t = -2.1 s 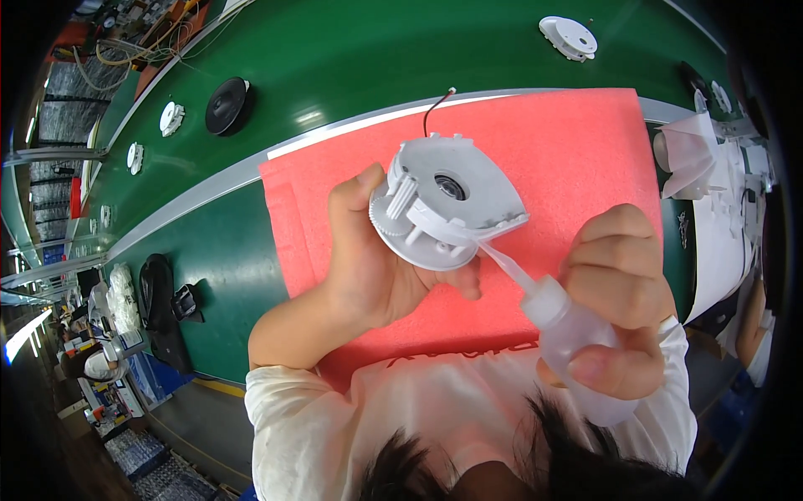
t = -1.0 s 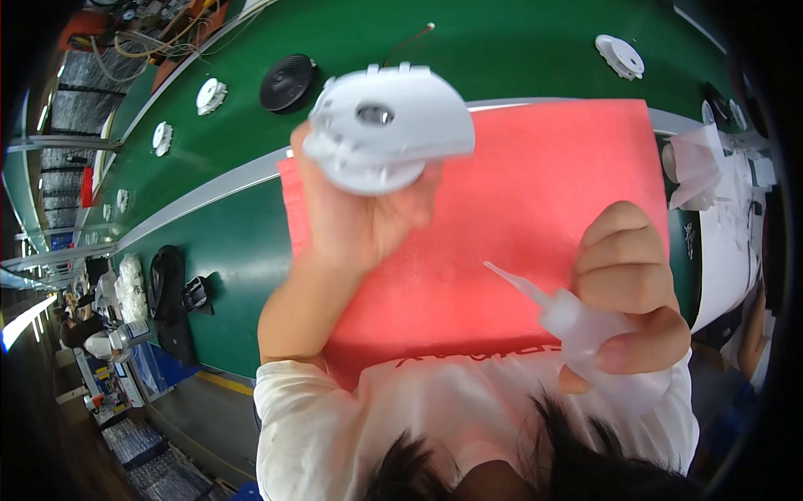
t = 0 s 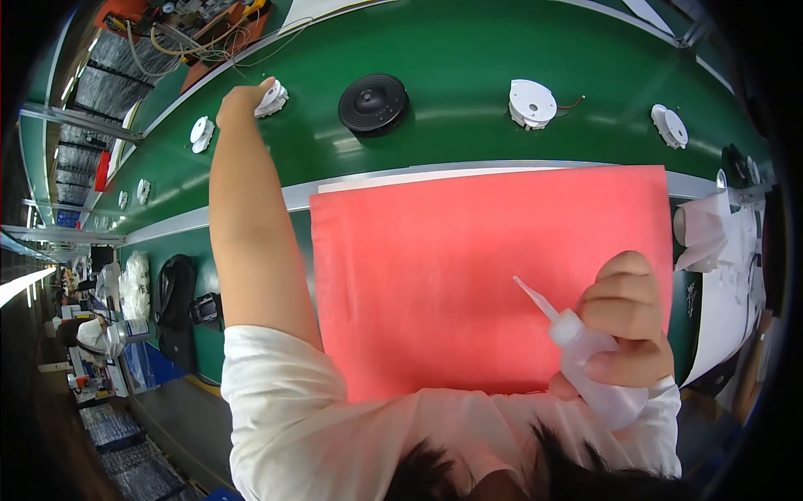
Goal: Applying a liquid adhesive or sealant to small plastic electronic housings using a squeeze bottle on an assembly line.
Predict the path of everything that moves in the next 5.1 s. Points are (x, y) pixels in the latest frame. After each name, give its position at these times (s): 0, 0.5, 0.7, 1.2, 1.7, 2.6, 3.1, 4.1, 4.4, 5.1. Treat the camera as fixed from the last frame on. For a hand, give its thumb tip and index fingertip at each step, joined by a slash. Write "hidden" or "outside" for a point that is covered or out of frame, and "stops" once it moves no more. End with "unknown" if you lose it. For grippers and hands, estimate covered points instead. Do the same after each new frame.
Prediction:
translucent squeeze bottle: (595, 367) (585, 359) (595, 356) (620, 342) (613, 329) (594, 334) (565, 354) (557, 360) (553, 360) (541, 356)
white plastic housing with wire: (271, 98) (321, 72) (370, 86) (540, 240) (539, 240) (525, 241) (503, 263) (497, 279) (491, 280) (465, 270)
left hand: (269, 81)/(248, 92) (322, 60)/(306, 65) (358, 88)/(331, 64) (525, 291)/(504, 231) (536, 299)/(520, 237) (519, 297)/(499, 231) (497, 305)/(474, 246) (451, 251)/(484, 255) (438, 242)/(493, 252) (410, 237)/(481, 251)
right hand: (546, 362)/(593, 367) (536, 360)/(580, 352) (544, 371)/(598, 350) (582, 374)/(625, 339) (568, 356)/(617, 326) (572, 337)/(592, 334) (537, 353)/(560, 356) (528, 374)/(553, 371) (524, 373)/(549, 369) (517, 359)/(534, 369)

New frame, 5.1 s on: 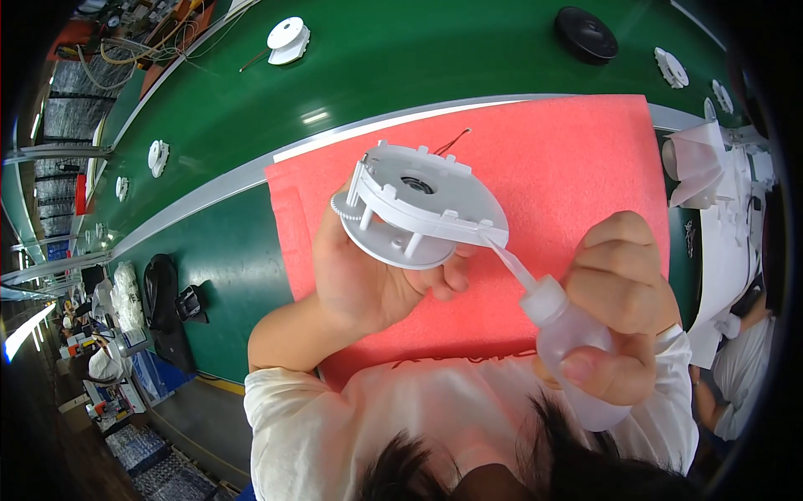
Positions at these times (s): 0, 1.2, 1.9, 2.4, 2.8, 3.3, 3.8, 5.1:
translucent squeeze bottle: (575, 349) (767, 261) (736, 330) (683, 324) (665, 312) (665, 312) (669, 316) (658, 320)
white plastic housing with wire: (419, 204) (575, 15) stops
white plastic housing with wire: (287, 40) outside (411, 39) (550, 160) (548, 167) (544, 167) (543, 145) (507, 172)
left hand: (335, 172)/(449, 176) outside (424, 30)/(401, 18) (558, 254)/(562, 148) (554, 255)/(555, 164) (551, 250)/(559, 175) (559, 253)/(549, 138) (390, 121)/(508, 134)

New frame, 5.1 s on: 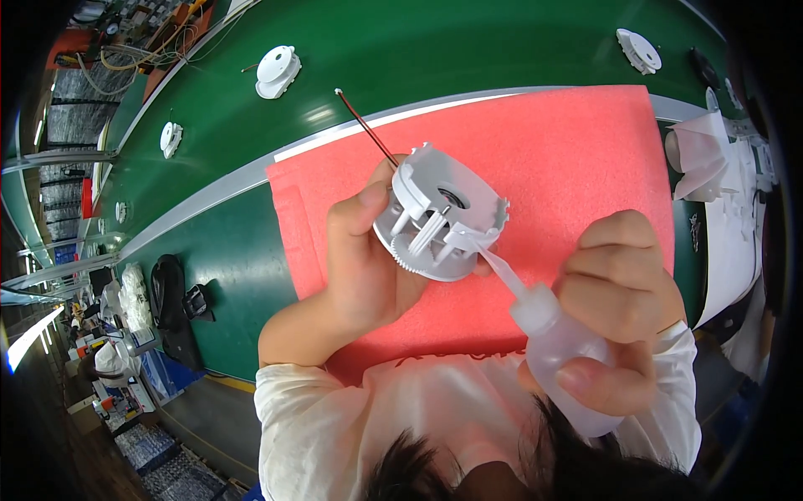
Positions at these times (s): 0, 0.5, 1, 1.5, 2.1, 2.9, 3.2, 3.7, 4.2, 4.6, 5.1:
translucent squeeze bottle: (567, 354) (558, 352) (560, 354) (560, 359) (647, 391) (645, 371) (575, 354) (564, 331) (552, 339) (566, 354) (565, 364)
white plastic housing with wire: (440, 210) (421, 215) (403, 223) (385, 222) (282, 92) (308, 54) stops
white plastic housing with wire: (277, 71) (277, 71) (277, 71) (277, 71) (277, 71) (427, 121) (479, 213) (488, 216) (477, 221) (472, 218) (450, 219)
left hand: (340, 172)/(452, 169) (337, 175)/(462, 182) (333, 181)/(445, 184) (319, 178)/(419, 175) (294, 54)/(256, 58) (459, 164)/(396, 110) (502, 282)/(512, 227) (483, 275)/(497, 222) (486, 282)/(485, 217) (501, 287)/(446, 212) (476, 289)/(403, 183)
right hand: (522, 361)/(567, 390) (535, 354)/(552, 389) (522, 354)/(555, 395) (518, 363)/(560, 393) (585, 358)/(663, 408) (577, 406)/(662, 400) (532, 378)/(586, 382) (541, 324)/(565, 359) (536, 339)/(545, 371) (542, 348)/(558, 382) (529, 361)/(557, 406)

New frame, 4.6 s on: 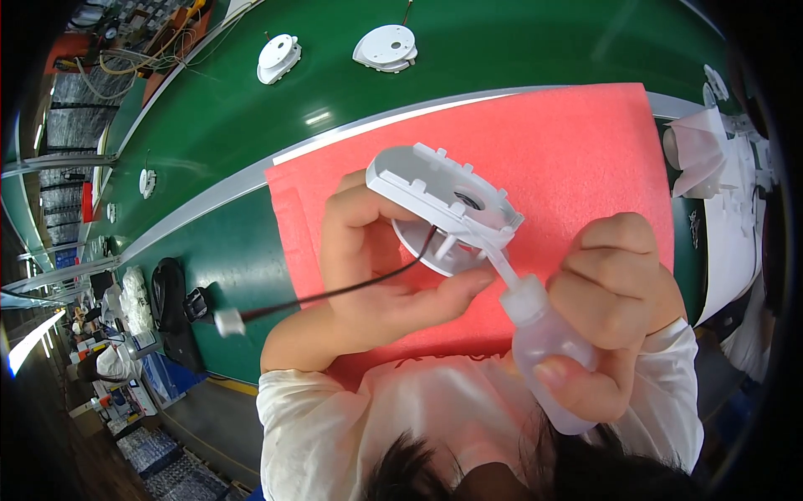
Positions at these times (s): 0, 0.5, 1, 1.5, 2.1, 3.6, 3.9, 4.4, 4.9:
translucent squeeze bottle: (553, 352) (552, 364) (622, 258) (698, 136) (565, 356) (549, 367) (535, 359) (501, 351) (518, 358)
white plastic housing with wire: (444, 205) (414, 206) (382, 175) (358, 193) (394, 214) (408, 226) (407, 230) (384, 227) (369, 222)
left hand: (483, 281)/(416, 199) (450, 281)/(369, 170) (405, 215)/(352, 149) (402, 237)/(338, 166) (440, 275)/(372, 196) (336, 189)/(408, 180) (350, 190)/(410, 193) (320, 182)/(414, 186) (304, 186)/(403, 179)
right hand: (529, 346)/(541, 383) (515, 360)/(539, 410) (586, 337)/(645, 330) (604, 114)/(613, 54) (496, 433)/(552, 361) (501, 424)/(557, 389) (492, 416)/(542, 374) (460, 392)/(487, 339) (482, 402)/(512, 367)

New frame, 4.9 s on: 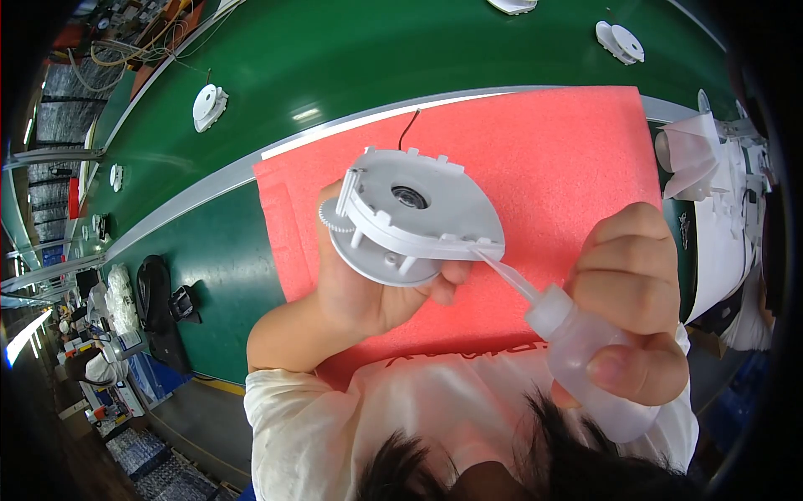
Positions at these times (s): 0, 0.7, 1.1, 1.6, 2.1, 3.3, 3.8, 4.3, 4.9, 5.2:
translucent squeeze bottle: (590, 358) (750, 326) hidden hidden hidden outside outside outside outside outside
white plastic housing with wire: (409, 214) (494, 81) outside stops
white plastic housing with wire: (512, 4) (512, 4) (512, 4) hidden (375, 225) (408, 240) (362, 261) (287, 306) (303, 329) (265, 343)
left hand: (320, 173)/(439, 169) (437, 31)/(445, 44) outside unknown

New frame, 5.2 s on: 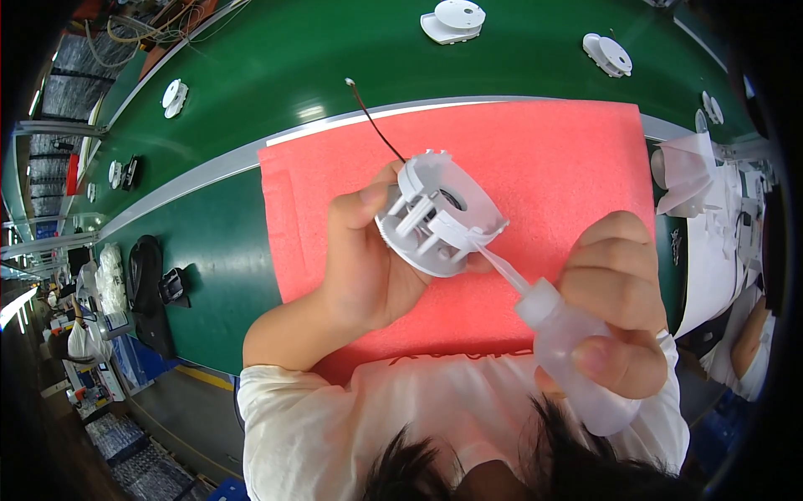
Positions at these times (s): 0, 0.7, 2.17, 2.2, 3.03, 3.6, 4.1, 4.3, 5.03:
translucent squeeze bottle: (577, 354) (572, 353) (750, 176) (750, 178) (621, 296) (590, 280) (578, 299) stops
white plastic housing with wire: (438, 213) (407, 202) outside stops
white plastic housing with wire: (453, 21) (453, 21) (586, 23) (589, 19) (468, 170) (465, 178) (451, 179) (446, 178) (444, 195)
left hand: (362, 172)/(443, 171) (327, 162)/(433, 156) (582, 9)/(576, 19) (583, 7)/(575, 16) (463, 229)/(473, 160) (464, 237)/(478, 173) (459, 236)/(433, 157) (435, 216)/(418, 149) (381, 152)/(461, 165)

